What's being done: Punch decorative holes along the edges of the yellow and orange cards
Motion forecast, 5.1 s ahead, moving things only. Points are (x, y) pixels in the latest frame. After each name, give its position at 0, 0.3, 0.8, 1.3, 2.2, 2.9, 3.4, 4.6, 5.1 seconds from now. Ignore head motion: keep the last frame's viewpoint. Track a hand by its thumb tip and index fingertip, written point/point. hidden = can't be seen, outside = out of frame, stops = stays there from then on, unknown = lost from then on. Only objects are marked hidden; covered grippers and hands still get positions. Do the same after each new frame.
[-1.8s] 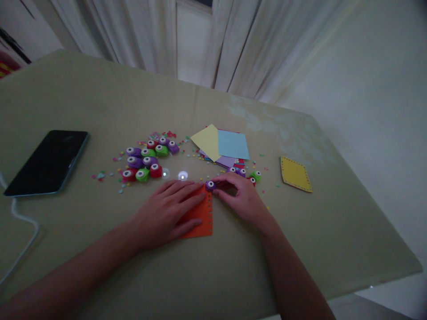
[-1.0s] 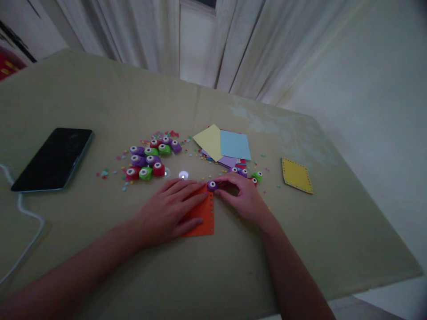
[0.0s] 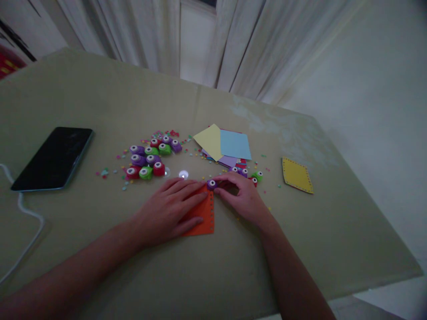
orange card: (197, 210) (197, 211) (197, 211) (197, 210) (197, 208) (186, 197) (180, 204) (184, 195) (184, 196)
purple craft punch: (211, 185) (211, 185) (211, 186) (210, 185) (227, 182) (233, 178) (238, 175) stops
red craft punch: (159, 169) (159, 169) (159, 169) (159, 169) (159, 169) (159, 169) (190, 164) (211, 189) (208, 191)
left hand: (200, 217)/(211, 193) (201, 216)/(209, 194) (201, 217)/(208, 195) (201, 216)/(210, 195) (199, 215)/(208, 195) (199, 222)/(206, 217) (195, 227)/(209, 210) (191, 198)/(197, 180) (191, 199)/(197, 180)
right hand: (215, 189)/(211, 181) (211, 183)/(211, 179) (205, 181)/(216, 182) (207, 182)/(221, 183) (219, 179)/(216, 178) (205, 169)/(204, 170) (188, 167)/(185, 164) (208, 193)/(208, 187) (208, 196)/(204, 188)

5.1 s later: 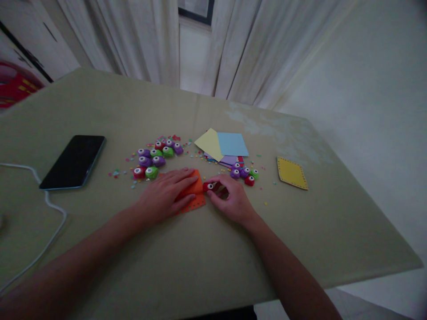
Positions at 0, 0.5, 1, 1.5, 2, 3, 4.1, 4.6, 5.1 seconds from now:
orange card: (187, 193) (186, 192) (186, 192) (186, 192) (187, 190) (186, 191) (187, 192) (191, 208) (185, 197)
red craft punch: (208, 188) (205, 197) (205, 198) (205, 199) (206, 198) (207, 198) hidden (241, 182) (241, 182)
green craft punch: (151, 173) (151, 173) (151, 173) (151, 173) (151, 173) (151, 173) (151, 173) (150, 175) (212, 178)
left hand: (193, 195)/(198, 179) (195, 194)/(199, 178) (194, 196)/(199, 178) (194, 196)/(199, 177) (193, 195)/(198, 177) (194, 196)/(200, 179) (195, 198)/(201, 179) (194, 219)/(202, 198) (196, 213)/(205, 190)
right hand: (208, 192)/(205, 185) (207, 202)/(203, 195) (209, 202)/(204, 195) (207, 202)/(203, 195) (204, 196)/(206, 192) (202, 199)/(215, 195) (222, 178)/(219, 174) (155, 178)/(143, 177) (217, 179)/(207, 173)

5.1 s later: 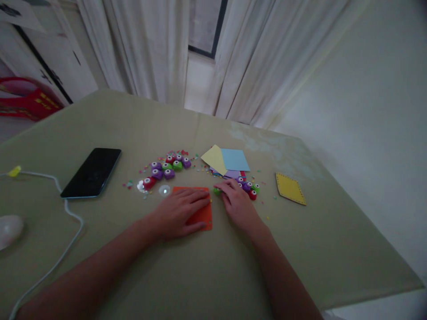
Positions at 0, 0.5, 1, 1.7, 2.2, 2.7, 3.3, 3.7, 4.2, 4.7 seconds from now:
orange card: (193, 209) (192, 201) stops
green craft punch: (218, 191) (220, 198) (212, 200) (211, 196) (212, 196) (209, 202) stops
left hand: (204, 225)/(212, 202) (201, 213)/(203, 187) (203, 213)/(203, 186) (203, 210)/(203, 187) (204, 210)/(203, 187) (203, 208)/(202, 186) (201, 205)/(202, 187) stops
right hand: (222, 192)/(213, 186) (218, 201)/(215, 193) (219, 206)/(207, 195) (212, 202)/(213, 194) (211, 203)/(214, 195) (211, 207)/(210, 200) (211, 206)/(208, 199) (211, 207)/(208, 200) (209, 202)/(208, 195) (204, 200)/(208, 197)

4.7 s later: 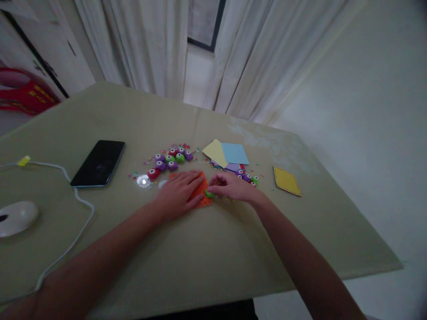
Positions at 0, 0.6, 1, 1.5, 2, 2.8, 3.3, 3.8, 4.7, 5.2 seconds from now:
purple craft punch: (188, 155) (188, 155) (188, 155) (188, 155) (188, 155) (188, 155) (188, 155) (188, 155) (188, 155) (203, 162)
left hand: (202, 194)/(204, 178) (203, 194)/(206, 178) (203, 195)/(206, 179) (201, 193)/(205, 179) (208, 201)/(205, 178) (207, 201)/(207, 180) (209, 201)/(208, 180) (208, 201)/(208, 181) (208, 206)/(211, 184) (208, 209)/(213, 188)
right hand: (206, 190)/(210, 188) (208, 192)/(213, 190) (206, 192)/(217, 190) (209, 191)/(218, 188) (209, 191)/(218, 189) (208, 192)/(217, 191) (208, 192)/(216, 191) (207, 193)/(216, 192) (212, 173)/(208, 170) (201, 164)/(199, 163)

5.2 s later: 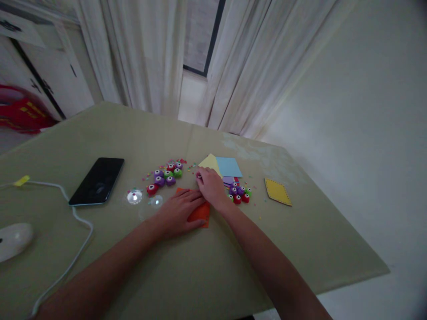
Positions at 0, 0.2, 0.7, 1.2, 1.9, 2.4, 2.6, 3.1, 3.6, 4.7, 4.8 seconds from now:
purple craft punch: (199, 176) (212, 190) (210, 198) (210, 196) (206, 202) stops
left hand: (205, 222)/(209, 201) (205, 217)/(207, 196) (201, 208)/(199, 189) (201, 208)/(199, 189) (198, 203)/(198, 188) (201, 209)/(200, 189) (203, 212)/(201, 189) stops
right hand: (198, 178)/(195, 177) (211, 192)/(208, 189) (210, 202)/(209, 195) (211, 200)/(210, 194) (208, 204)/(204, 198) (207, 203)/(204, 199) (208, 203)/(204, 200) (208, 203)/(204, 200) (209, 196)/(208, 195) (202, 201)/(209, 199) (202, 202)/(209, 199)

